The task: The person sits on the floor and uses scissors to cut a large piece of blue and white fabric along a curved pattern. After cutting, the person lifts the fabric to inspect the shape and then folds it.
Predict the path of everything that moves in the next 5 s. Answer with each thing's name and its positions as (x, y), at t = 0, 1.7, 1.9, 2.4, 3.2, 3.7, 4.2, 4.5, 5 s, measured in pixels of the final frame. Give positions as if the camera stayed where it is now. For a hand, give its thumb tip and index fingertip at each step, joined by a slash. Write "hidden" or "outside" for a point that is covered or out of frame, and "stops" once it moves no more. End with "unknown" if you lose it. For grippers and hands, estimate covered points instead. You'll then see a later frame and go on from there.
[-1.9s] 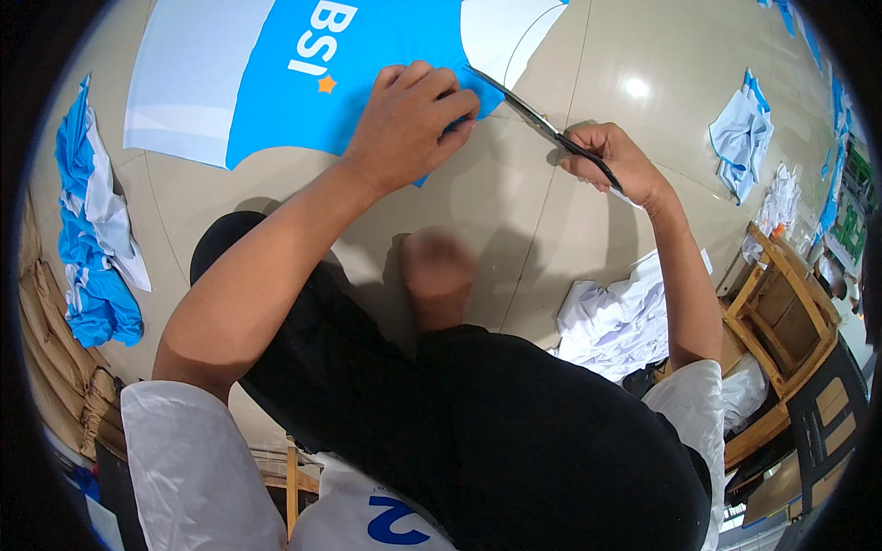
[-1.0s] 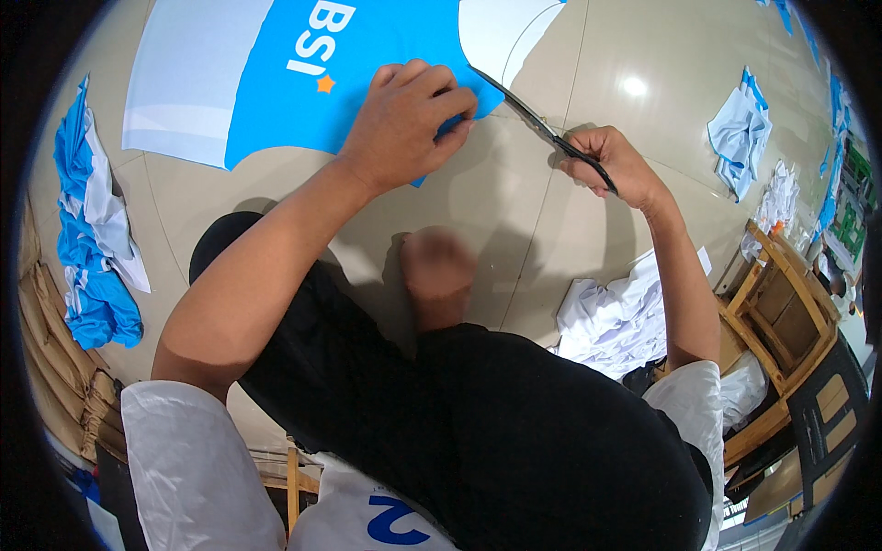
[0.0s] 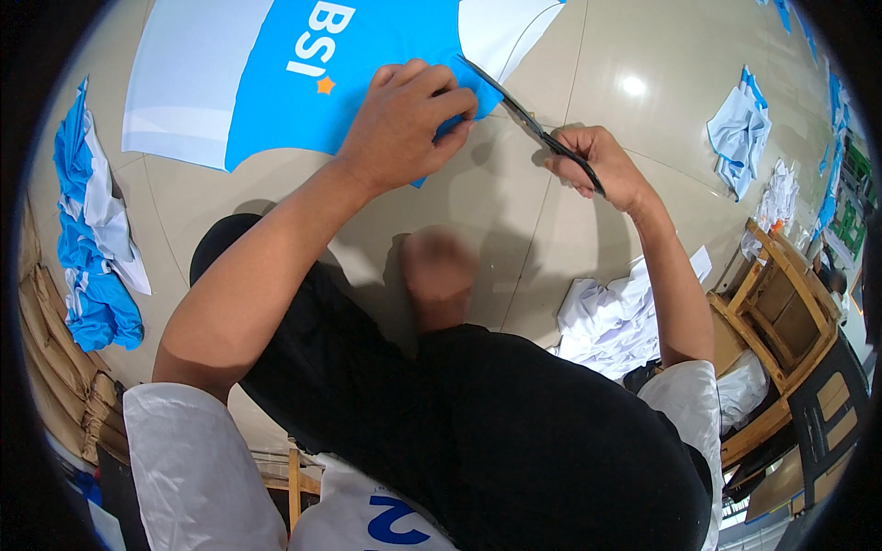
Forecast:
black-handled scissors: (535, 127) (524, 121) (524, 120) (522, 122) (520, 128) (516, 130) (510, 122) stops
blue and white jersey panel with logos: (276, 63) (283, 43) (283, 44) (283, 45) (284, 46) (283, 42) (287, 26) stops
right hand: (546, 161)/(576, 174) (532, 155)/(554, 168) (532, 156)/(554, 169) (531, 159)/(555, 173) (527, 162)/(551, 179) (523, 165)/(546, 183) (515, 159)/(536, 173) stops

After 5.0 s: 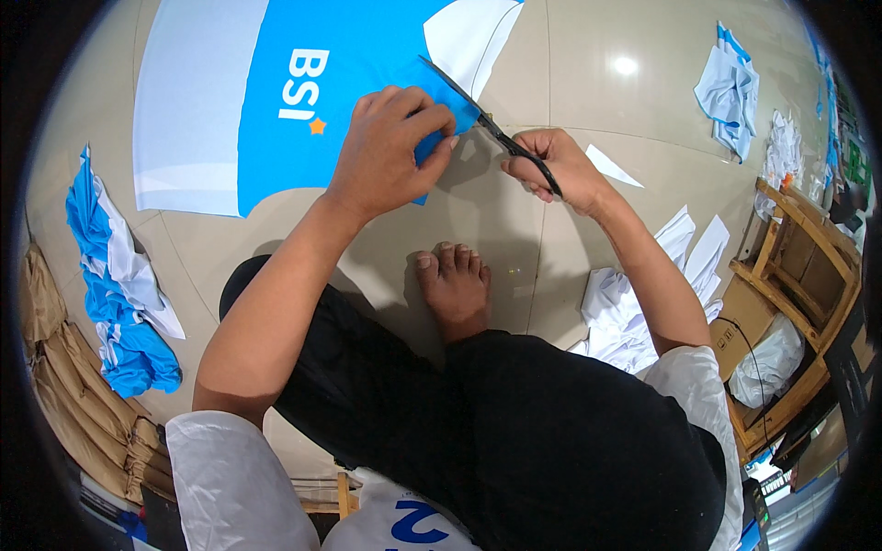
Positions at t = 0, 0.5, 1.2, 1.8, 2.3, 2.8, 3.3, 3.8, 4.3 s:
black-handled scissors: (495, 129) (490, 134) (489, 131) (487, 131) (488, 132) (486, 132) (481, 136) (479, 135) (470, 133)
left hand: (446, 141)/(445, 131) (438, 138)/(440, 128) (438, 140)/(442, 129) (439, 141)/(440, 128) (439, 139)/(442, 128) (435, 140)/(441, 128) (435, 140)/(438, 131) (431, 137)/(431, 128) (406, 127)/(399, 118)
right hand: (505, 166)/(530, 176) (491, 169)/(516, 183) (486, 164)/(506, 177) (487, 163)/(506, 178) (489, 164)/(508, 178) (489, 166)/(505, 180) (483, 171)/(499, 184) (479, 171)/(497, 185) (468, 168)/(487, 190)

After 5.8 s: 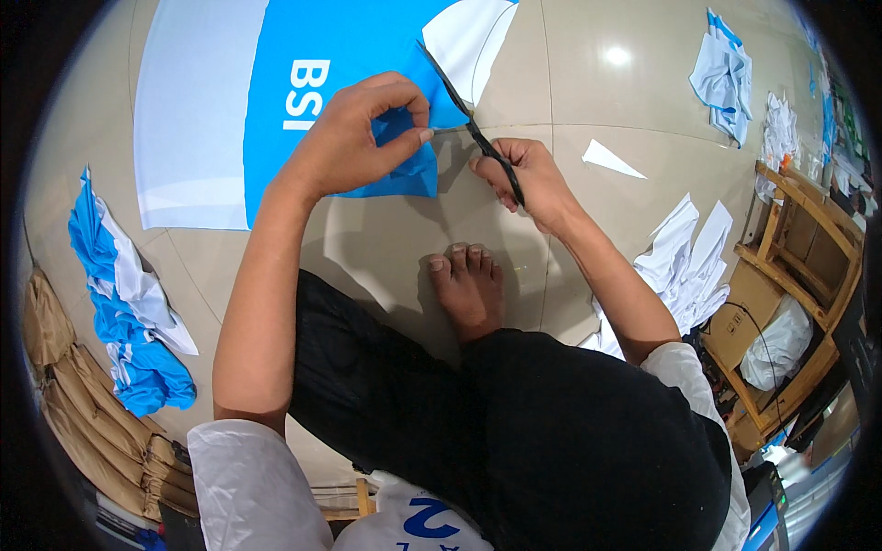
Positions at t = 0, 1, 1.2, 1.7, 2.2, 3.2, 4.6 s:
black-handled scissors: (475, 132) (468, 136) (467, 135) (468, 136) (466, 136) (461, 136) (454, 137)
right hand: (471, 164)/(491, 179) (462, 170)/(479, 186) (464, 174)/(478, 188) (465, 177)/(480, 190) (463, 177)/(476, 190) (457, 172)/(468, 187) (445, 163)/(456, 183)

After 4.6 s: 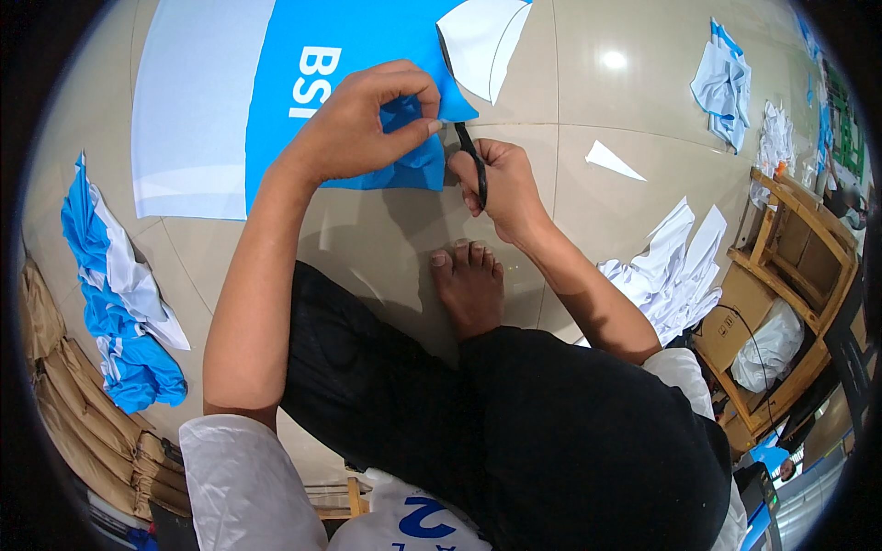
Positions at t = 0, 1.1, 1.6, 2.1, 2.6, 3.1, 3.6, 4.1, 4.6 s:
black-handled scissors: (462, 132) (458, 130) (459, 130) (463, 126) (485, 149) (492, 143) (465, 152) (459, 145) (469, 154)
blue and white jersey panel with logos: (273, 80) (273, 79) (275, 79) (272, 71) (294, 18) (259, 80) (257, 127) (264, 111) (273, 121)
left hand: (432, 122)/(426, 116) (426, 124)/(416, 120) (425, 123)/(417, 121) (383, 69)/(371, 76) (288, 52)/(252, 14) (251, 184)/(194, 178) (395, 100)/(349, 68) (379, 68)/(344, 32) (405, 117)/(386, 59)
right hand: (451, 158)/(462, 179) (443, 153)/(453, 173) (444, 154)/(454, 173) (455, 165)/(465, 186) (482, 192)/(497, 209) (489, 186)/(499, 198) (464, 197)/(478, 207) (452, 185)/(471, 202) (461, 194)/(480, 213)

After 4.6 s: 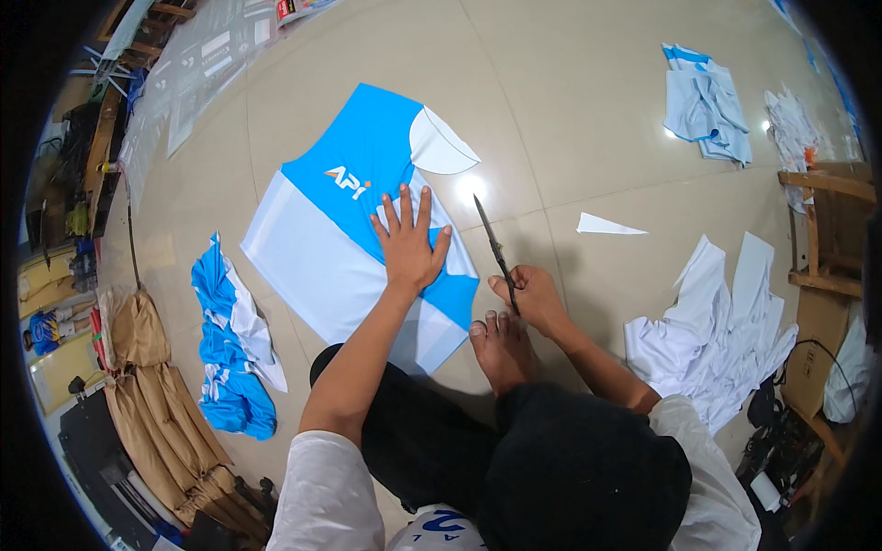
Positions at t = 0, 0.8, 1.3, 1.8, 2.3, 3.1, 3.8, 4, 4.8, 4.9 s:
black-handled scissors: (496, 249) (527, 230) (523, 208) (515, 202) (500, 199) (496, 203) stops
blue and white jersey panel with logos: (358, 234) (396, 242) (399, 235) (394, 233) stops
left hand: (447, 228)/(426, 189) (466, 140)/(472, 109) (469, 184)/(459, 177) (461, 182)/(457, 179) stops
right hand: (492, 280)/(514, 295) (521, 260)/(540, 278) (531, 236)/(557, 243) (527, 229)/(544, 231) (508, 227)/(520, 235) (499, 228)/(512, 238) stops

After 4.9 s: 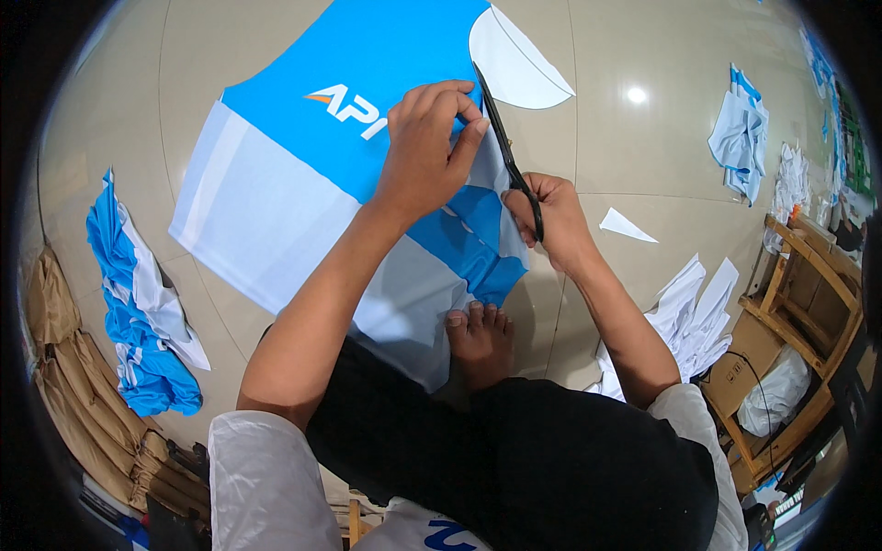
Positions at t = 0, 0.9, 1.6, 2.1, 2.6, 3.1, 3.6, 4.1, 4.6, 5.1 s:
black-handled scissors: (507, 156) (507, 155) (506, 154) (502, 148) (500, 148) (497, 143) (496, 140) (491, 143) (487, 137) (480, 137)
left hand: (483, 123)/(472, 119) (482, 123)/(473, 120) (482, 123)/(473, 120) (482, 124)/(471, 119) (482, 124)/(471, 119) (482, 125)/(471, 120) (481, 126)/(472, 120) (481, 126)/(470, 121) (480, 126)/(470, 121) (442, 90)/(437, 71)
right hand: (503, 195)/(520, 212) (502, 200)/(519, 211) (499, 196)/(514, 210) (495, 186)/(510, 203) (492, 186)/(505, 202) (491, 186)/(505, 202) (486, 178)/(498, 195) (476, 177)/(489, 196) (472, 168)/(488, 191) (463, 169)/(478, 192)

